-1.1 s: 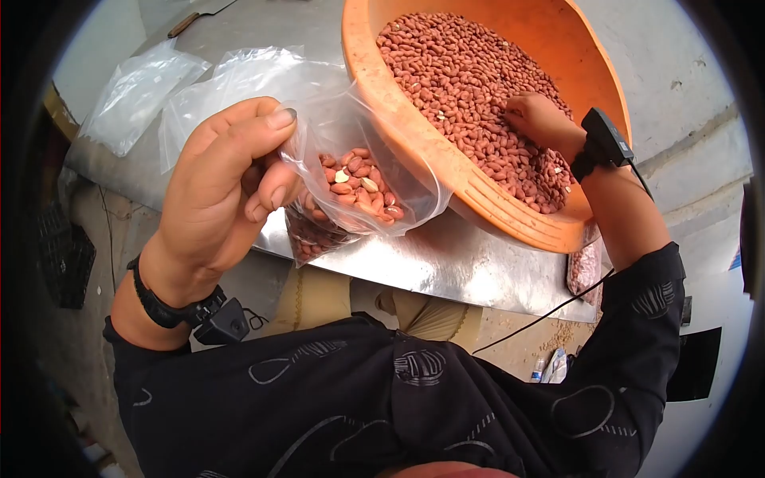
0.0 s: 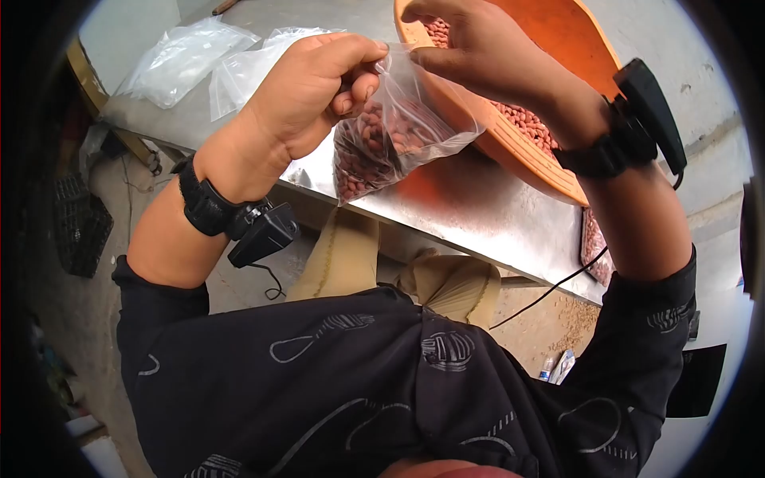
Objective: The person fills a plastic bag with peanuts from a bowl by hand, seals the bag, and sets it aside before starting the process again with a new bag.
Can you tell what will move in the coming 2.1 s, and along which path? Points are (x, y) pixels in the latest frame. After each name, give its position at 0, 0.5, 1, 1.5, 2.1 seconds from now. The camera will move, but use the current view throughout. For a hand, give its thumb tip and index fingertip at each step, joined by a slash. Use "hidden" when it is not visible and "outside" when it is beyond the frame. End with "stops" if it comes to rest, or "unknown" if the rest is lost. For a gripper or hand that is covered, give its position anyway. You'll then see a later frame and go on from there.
clear plastic zip bag of peanuts: (388, 134) (413, 222) (485, 297) (494, 287) (512, 276)
left hand: (379, 43)/(375, 62) (423, 98)/(389, 125) (499, 251)/(489, 250) (460, 285)/(470, 268) (474, 257)/(479, 256)
right hand: (425, 35)/(418, 14) (496, 137)/(492, 138) (532, 285)/(533, 294) (540, 276)/(539, 279) (558, 271)/(552, 261)

